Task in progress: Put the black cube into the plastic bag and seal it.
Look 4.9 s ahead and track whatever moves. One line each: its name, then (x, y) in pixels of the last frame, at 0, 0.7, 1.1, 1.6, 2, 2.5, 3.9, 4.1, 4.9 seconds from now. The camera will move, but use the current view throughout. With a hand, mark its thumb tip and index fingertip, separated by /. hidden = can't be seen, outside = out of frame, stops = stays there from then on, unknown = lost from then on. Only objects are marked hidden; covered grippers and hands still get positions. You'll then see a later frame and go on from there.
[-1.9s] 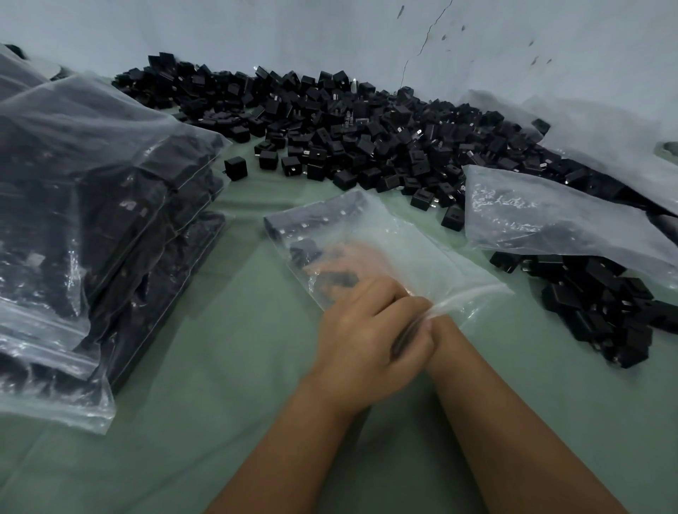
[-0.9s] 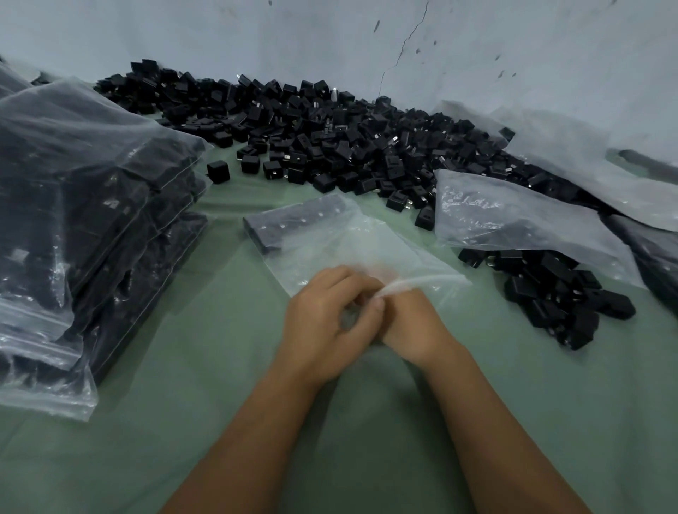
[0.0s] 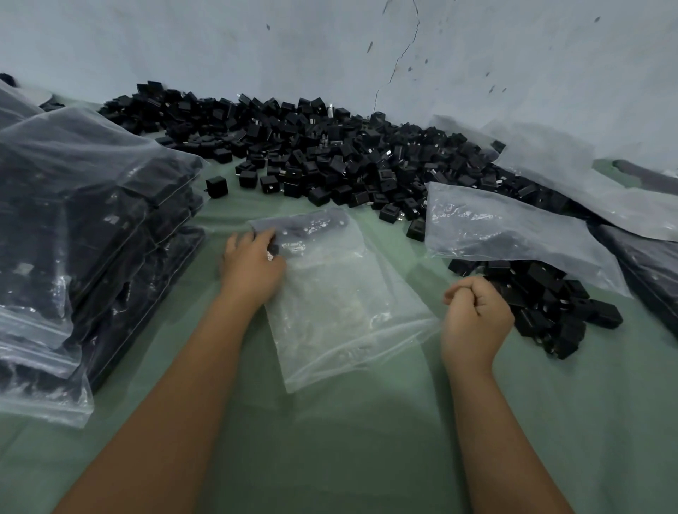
clear zip plastic bag: (334, 295) (328, 287) (326, 286) (324, 288) (324, 288) (321, 282) (326, 283) stops
black cube plug: hidden hidden hidden (473, 289) (463, 275) (319, 300) (331, 332) (328, 304) (312, 300)
left hand: (271, 254)/(269, 227) (299, 263)/(308, 241) (313, 282)/(327, 268) (307, 298)/(324, 289) (341, 342)/(342, 294) (325, 347)/(347, 334) (341, 329)/(342, 312) (316, 286)/(326, 289) (250, 280)/(260, 265)
right hand: (460, 299)/(442, 296) (520, 309)/(568, 302) (460, 294)/(490, 260) (446, 295)/(463, 269) (444, 278)/(468, 255) (304, 308)/(326, 278) (320, 317)/(320, 319) (328, 310)/(328, 313) (322, 335)/(329, 356)

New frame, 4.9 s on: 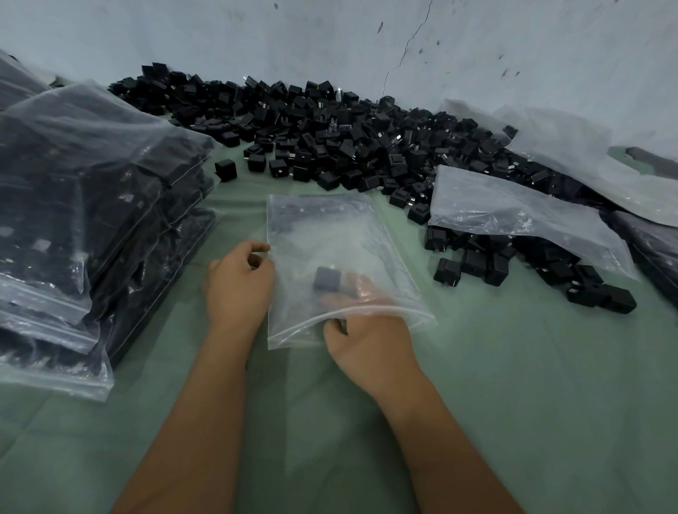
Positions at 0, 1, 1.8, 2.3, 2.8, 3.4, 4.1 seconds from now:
black cube plug: (327, 280) (303, 223) stops
black cube plug: (447, 271) (447, 271) (447, 271) (447, 271) (464, 261) (331, 295) (340, 309)
left hand: (262, 262)/(272, 247) (259, 263)/(273, 244) (256, 263)/(275, 249) (260, 263)/(276, 250) (352, 343)/(364, 284) (327, 299)/(337, 292) (344, 301)/(348, 295)
right hand: (335, 316)/(343, 337) (316, 249)/(309, 245) (310, 301)/(303, 295) (466, 265)/(461, 239) (454, 265)/(469, 237) (325, 295)/(323, 273) (331, 294)/(333, 292)

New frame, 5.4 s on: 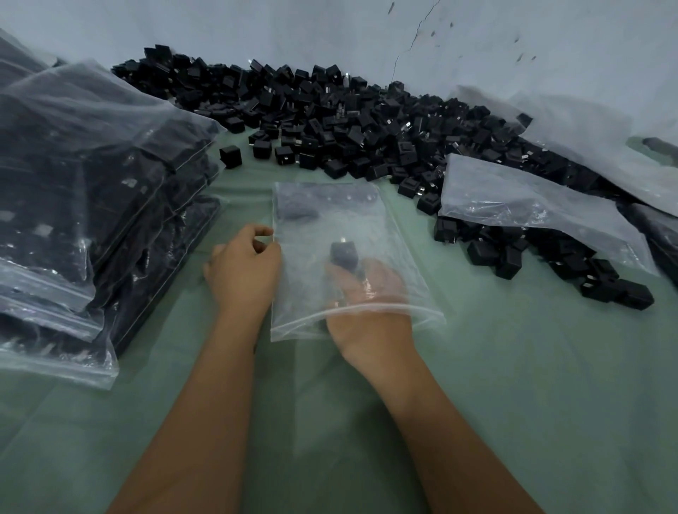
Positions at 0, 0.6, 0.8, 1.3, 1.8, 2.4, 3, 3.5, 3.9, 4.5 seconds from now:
clear zip plastic bag: (344, 259) (346, 261) (346, 262) (342, 261) (343, 263) (343, 263) (332, 243) (341, 251) stops
black cube plug: (343, 254) (332, 211) stops
black cube plug: (509, 263) (509, 263) (509, 263) (509, 263) (509, 263) (492, 255) (338, 278) (337, 299) hidden hidden
left hand: (265, 244)/(273, 228) (264, 248)/(275, 232) (263, 247)/(276, 235) (265, 247)/(275, 234) (268, 254)/(289, 241) (366, 292)/(364, 254) (329, 263)/(335, 259) (355, 265)/(355, 262) (374, 286)/(373, 276) (375, 286)/(373, 281)
right hand: (335, 286)/(335, 270) (321, 246)/(321, 229) (323, 246)/(318, 218) (316, 259)/(314, 246) (457, 245)/(441, 258) (480, 253)/(494, 235) (337, 294)/(334, 253) (335, 313)/(325, 268) (346, 288)/(337, 286) (355, 315)/(360, 325)

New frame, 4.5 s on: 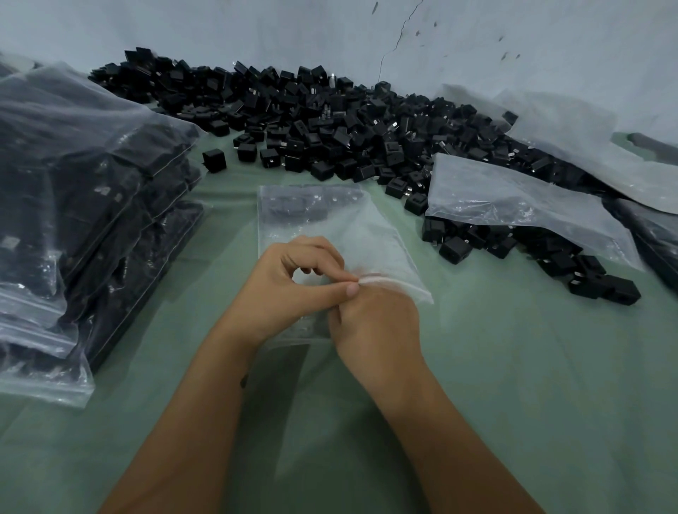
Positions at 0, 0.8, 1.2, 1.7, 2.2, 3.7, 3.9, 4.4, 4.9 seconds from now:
black cube plug: hidden (340, 259) (346, 226) (336, 210) stops
black cube plug: (456, 249) (456, 249) (456, 249) (456, 249) (456, 249) (395, 237) (303, 292) (328, 297) (343, 281)
left hand: (359, 291)/(357, 286) (267, 234)/(271, 219) (256, 250)/(256, 230) (251, 252)/(259, 232) (255, 252)/(263, 229) (350, 318)/(369, 277) (320, 287)/(339, 287) (329, 263)/(334, 255) (340, 270)/(349, 262)
right hand: (343, 320)/(347, 331) (326, 290)/(328, 270) (325, 255)/(338, 229) (314, 244)/(328, 230) (300, 271)/(305, 242) (377, 243)/(405, 204) (291, 288)/(310, 262) (327, 300)/(333, 277) (323, 302)/(330, 288)

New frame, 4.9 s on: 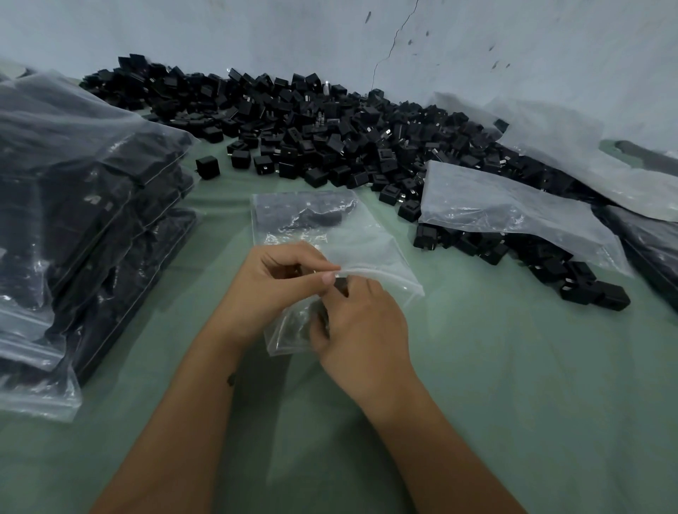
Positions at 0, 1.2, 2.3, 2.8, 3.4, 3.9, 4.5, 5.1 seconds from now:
clear zip plastic bag: (325, 263) (319, 258) (318, 269) (322, 265) (323, 257) (323, 257) (317, 251) (322, 256)
black cube plug: (337, 288) hidden (351, 208) (351, 208) (351, 208) (351, 208) (351, 208) hidden
black cube plug: (426, 237) (426, 237) (426, 237) (426, 237) (417, 249) (441, 252) (311, 303) (312, 278)
left hand: (333, 279)/(341, 271) (364, 306)/(365, 303) (343, 276)/(354, 299) (307, 245)/(301, 219) (303, 265)/(299, 239) (345, 322)/(341, 264) (300, 263)/(302, 265) (260, 241)/(272, 240)

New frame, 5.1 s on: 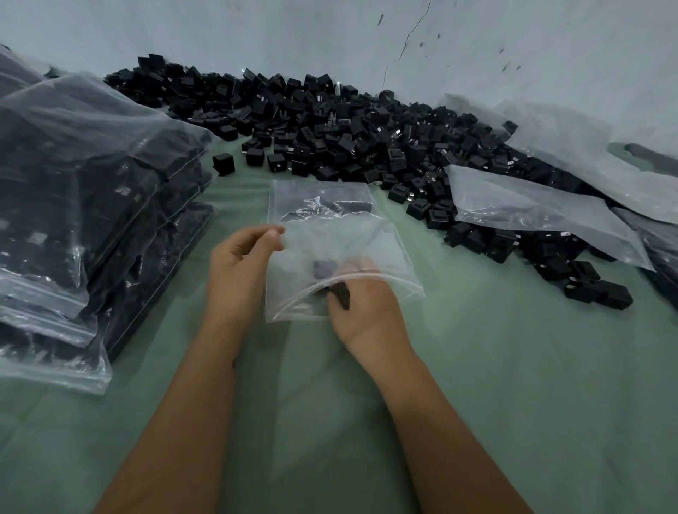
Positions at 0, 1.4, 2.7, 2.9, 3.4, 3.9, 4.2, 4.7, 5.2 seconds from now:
black cube plug: (324, 270) (284, 222) stops
black cube plug: hidden hidden (470, 262) (463, 264) (417, 237) (327, 285) (327, 290) (320, 270) (312, 238)
left hand: (276, 234)/(287, 233) (261, 260)/(280, 243) (263, 259)/(281, 247) (269, 250)/(283, 235) (343, 325)/(344, 267) (310, 260)/(314, 262) (332, 281)/(332, 272) (265, 248)/(272, 235) (259, 254)/(264, 233)
right hand: (333, 291)/(325, 286) (281, 258)/(284, 245) (461, 270)/(474, 240) (450, 268)/(460, 249) (403, 246)/(421, 215) (333, 298)/(334, 271) (328, 283)/(320, 274) (317, 295)/(319, 299) (298, 266)/(311, 269)

